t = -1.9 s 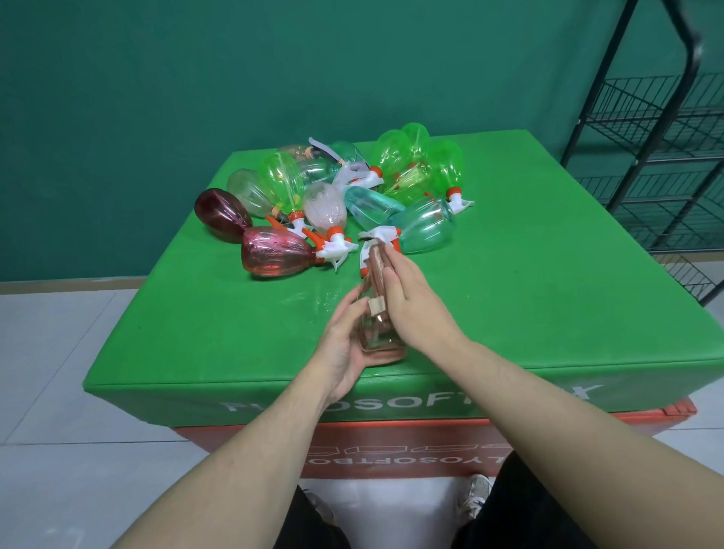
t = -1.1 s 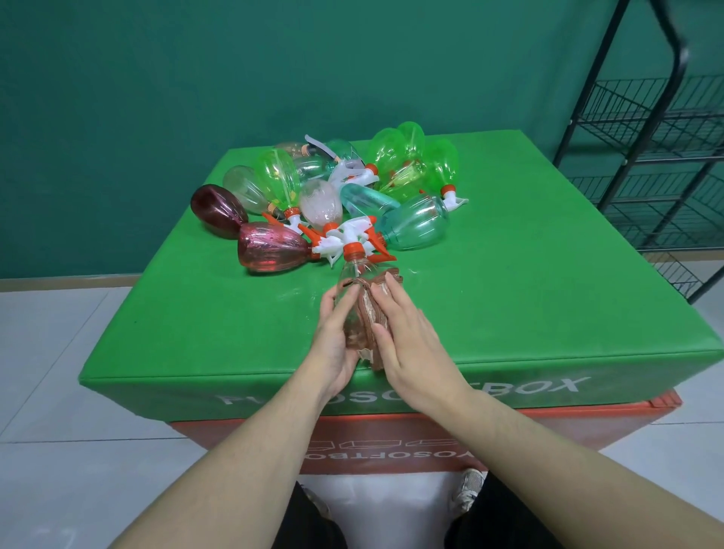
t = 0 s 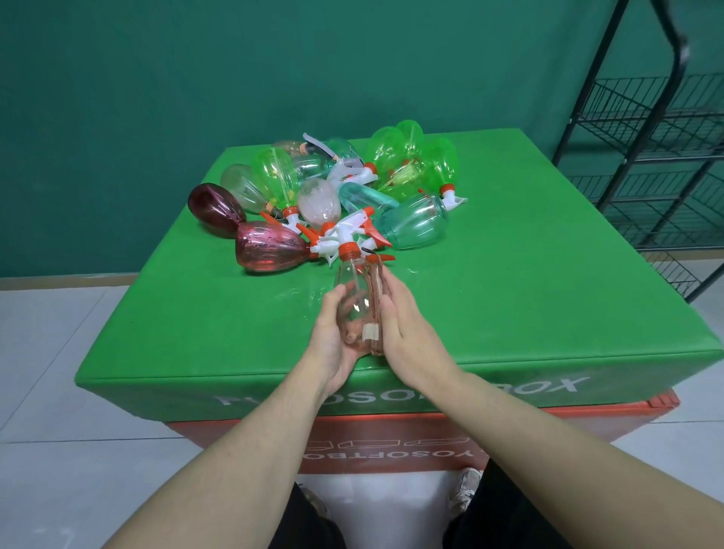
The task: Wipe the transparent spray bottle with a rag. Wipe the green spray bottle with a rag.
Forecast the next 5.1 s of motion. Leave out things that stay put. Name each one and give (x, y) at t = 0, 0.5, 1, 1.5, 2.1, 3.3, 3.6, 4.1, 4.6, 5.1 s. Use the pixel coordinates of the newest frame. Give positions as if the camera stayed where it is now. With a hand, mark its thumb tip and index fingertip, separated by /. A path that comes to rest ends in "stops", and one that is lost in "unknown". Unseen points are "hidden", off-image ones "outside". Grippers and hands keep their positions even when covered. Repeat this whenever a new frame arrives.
transparent spray bottle: (356, 292) (365, 274) (392, 252) (410, 256) (478, 217) (567, 157) stops
brown striped rag: (377, 306) (386, 305) (412, 298) (428, 322) (536, 275) (586, 217) (579, 222) (502, 240) (459, 243) (480, 263)
teal-green spray bottle: (407, 224) (407, 224) (407, 224) (407, 224) (407, 224) (407, 224) (407, 224) (407, 224) (426, 226) (433, 236)
left hand: (345, 289)/(368, 287) (385, 273)/(378, 269) (412, 259)/(390, 240) (446, 282)/(402, 240) (508, 228)/(463, 193) (587, 172)/(547, 143) (568, 176)/(541, 155) (442, 217)/(437, 190) (428, 239)/(430, 182) (413, 248)/(440, 197)
right hand: (382, 296)/(378, 269) (396, 293)/(390, 258) (433, 263)/(397, 273) (443, 278)/(409, 283) (521, 247)/(538, 236) (579, 204)/(584, 186) (571, 210)/(574, 190) (494, 223)/(495, 203) (450, 227)/(452, 213) (470, 244)/(473, 227)

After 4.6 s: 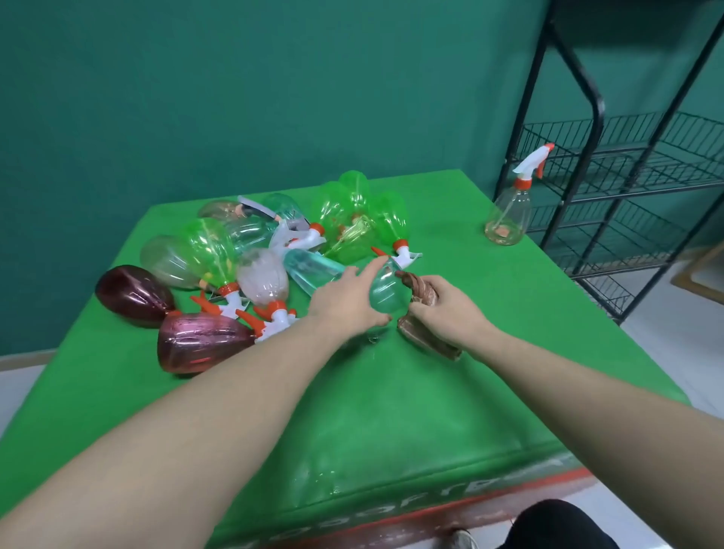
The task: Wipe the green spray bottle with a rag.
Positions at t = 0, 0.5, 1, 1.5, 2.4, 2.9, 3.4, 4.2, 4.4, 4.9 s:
brown striped rag: (423, 317) (449, 341) (475, 390) (448, 404) (445, 407) (420, 412) (377, 360) (358, 388) (358, 390) (343, 396)
teal-green spray bottle: (385, 291) (393, 302) (365, 354) (353, 389) (320, 404) (313, 429) stops
left hand: (389, 313)/(384, 249) (374, 324)/(396, 265) (387, 379)/(346, 313) (362, 369)/(340, 327) (316, 436)/(334, 370) (329, 472)/(321, 393) (321, 478)/(322, 392) (322, 474)/(317, 388) stops
right hand: (411, 302)/(411, 283) (435, 322)/(436, 299) (462, 365)/(461, 338) (436, 379)/(435, 351) (433, 380)/(432, 358) (411, 390)/(407, 358) (388, 366)/(366, 339) (370, 425)/(341, 393) (377, 425)/(343, 392) (348, 407)/(321, 375)

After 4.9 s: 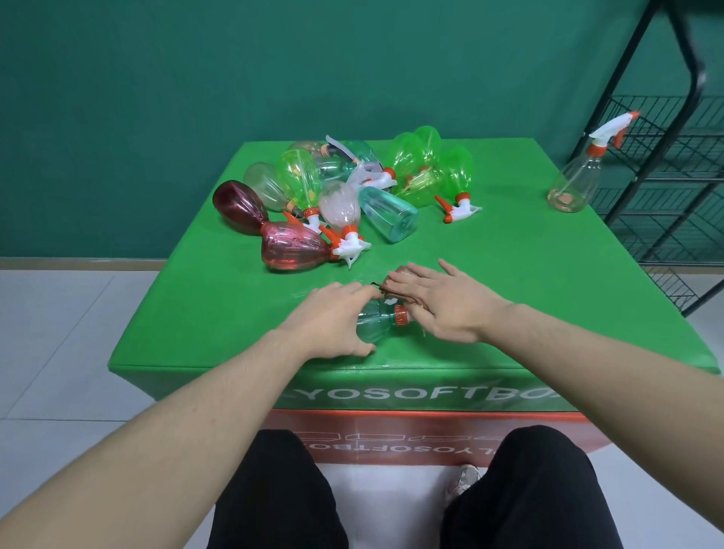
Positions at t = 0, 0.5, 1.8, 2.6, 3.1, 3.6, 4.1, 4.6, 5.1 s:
brown striped rag: (403, 294) (427, 274) (420, 301) (409, 285) (409, 299) (434, 316) (439, 295) (416, 276) (434, 285)
teal-green spray bottle: (374, 320) (372, 316) (375, 310) (375, 306) (371, 301) (359, 293) (383, 295) (382, 301) (375, 293)
left hand: (378, 346)/(379, 287) (378, 346)/(379, 287) (383, 338)/(378, 281) (385, 333)/(376, 276) (385, 325)/(367, 272) (381, 310)/(354, 265) (390, 273)/(378, 254) (396, 288)/(380, 274) (379, 268)/(371, 267)
right hand: (406, 300)/(386, 277) (432, 278)/(420, 264) (420, 336)/(407, 298) (415, 304)/(412, 270) (418, 276)/(407, 263) (446, 289)/(430, 305) (459, 270)/(441, 281) (420, 239)/(404, 255) (447, 258)/(435, 273)

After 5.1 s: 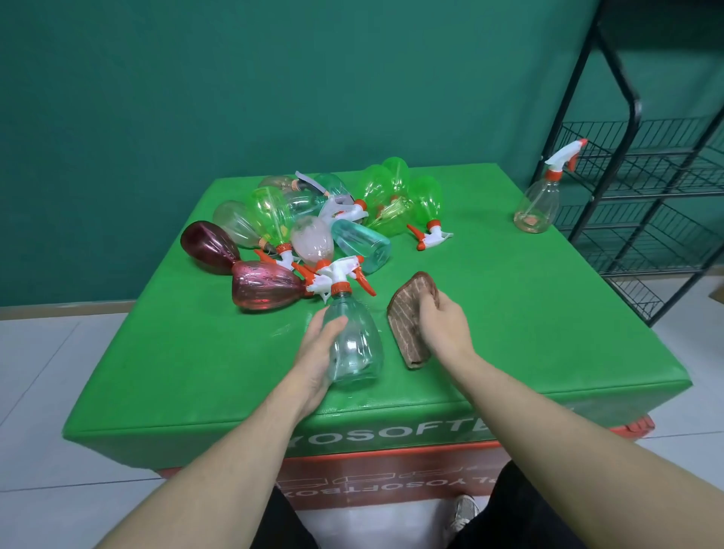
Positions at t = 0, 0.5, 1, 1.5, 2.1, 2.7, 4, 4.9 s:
brown striped rag: (409, 318) (375, 287) (346, 264) (347, 266) (348, 265) (377, 308) (409, 291) (384, 283)
left hand: (352, 306)/(346, 303) (362, 333)/(345, 300) (361, 329)/(337, 303) (360, 329)/(340, 302) (356, 334)/(333, 307) (352, 322)/(330, 297) (378, 327)/(347, 298) (375, 342)/(353, 297)
right hand: (421, 290)/(410, 306) (374, 267)/(361, 284) (341, 269)/(333, 257) (330, 280)/(329, 253) (337, 272)/(335, 252) (374, 279)/(369, 300) (429, 275)/(408, 279) (379, 278)/(370, 282)

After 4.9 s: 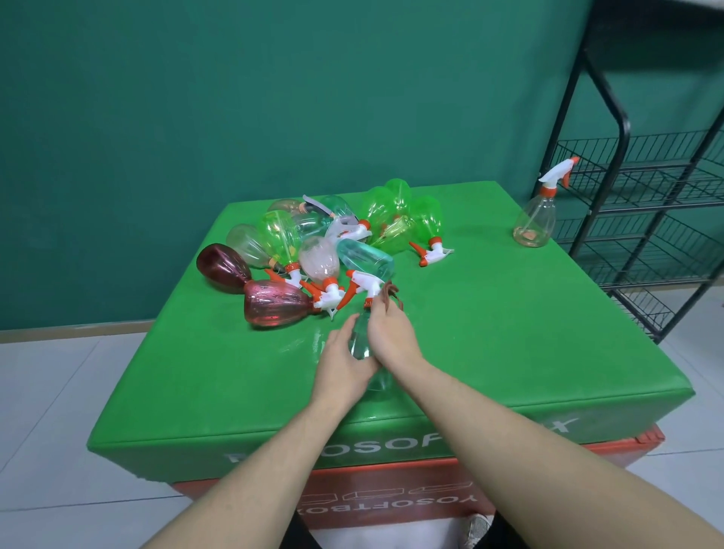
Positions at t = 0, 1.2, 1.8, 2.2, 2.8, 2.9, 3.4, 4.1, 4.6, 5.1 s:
brown striped rag: (386, 298) (378, 303) (373, 294) (371, 300) (365, 345) (367, 353) (359, 343) (349, 335) (353, 356) (354, 337)
teal-green spray bottle: (363, 340) (365, 340) (365, 339) (366, 348) (357, 344) (356, 336) (350, 339) (350, 355) (352, 336) (351, 351)
left hand: (379, 355)/(358, 312) (373, 341)/(360, 308) (367, 324)/(363, 307) (372, 324)/(363, 311) (350, 319)/(356, 323) (361, 324)/(354, 321) (359, 337)/(357, 322) (348, 343)/(365, 334) (341, 330)/(345, 325) (358, 338)/(360, 324)
right hand: (381, 293)/(373, 297) (379, 313)/(373, 297) (372, 312)/(360, 292) (371, 304)/(366, 290) (371, 372)/(355, 353) (374, 385)/(358, 365) (366, 352)/(360, 326) (359, 334)/(351, 312) (359, 381)/(343, 355) (361, 341)/(351, 314)

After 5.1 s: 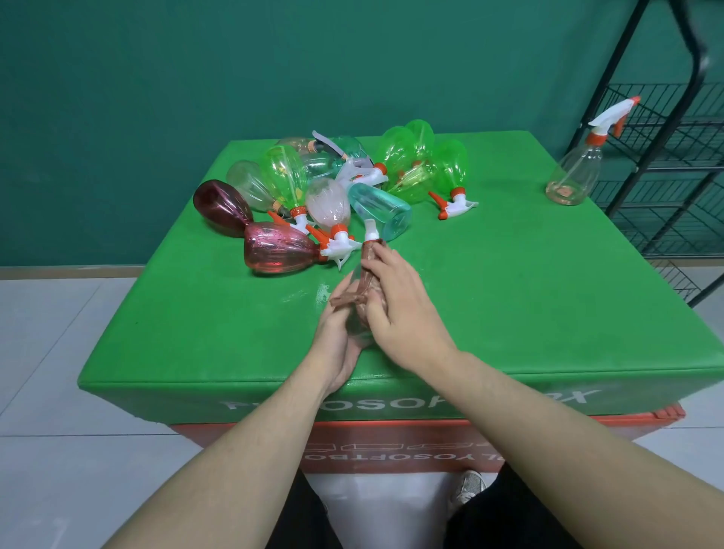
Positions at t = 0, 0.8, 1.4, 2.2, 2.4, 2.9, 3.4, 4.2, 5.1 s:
brown striped rag: (365, 288) (358, 309) (372, 313) (362, 268) (365, 282) (368, 311) (365, 309) (360, 293) (364, 304)
teal-green spray bottle: (360, 303) (355, 295) (361, 290) (367, 305) (365, 303) (359, 287) (360, 290) (354, 294) (361, 289)
left hand: (369, 290)/(372, 276) (345, 287)/(372, 283) (356, 282)/(360, 276) (360, 286)/(371, 275) (363, 290)/(370, 278) (349, 278)/(358, 279) (361, 282)/(364, 276) (350, 292)/(372, 283) (362, 286)/(376, 277)
right hand: (373, 291)/(363, 262) (368, 312)/(357, 282) (375, 339)/(364, 307) (366, 258)/(362, 229) (373, 272)/(368, 245) (375, 324)/(364, 289) (369, 309)/(362, 275) (366, 287)/(362, 261) (368, 301)/(360, 270)

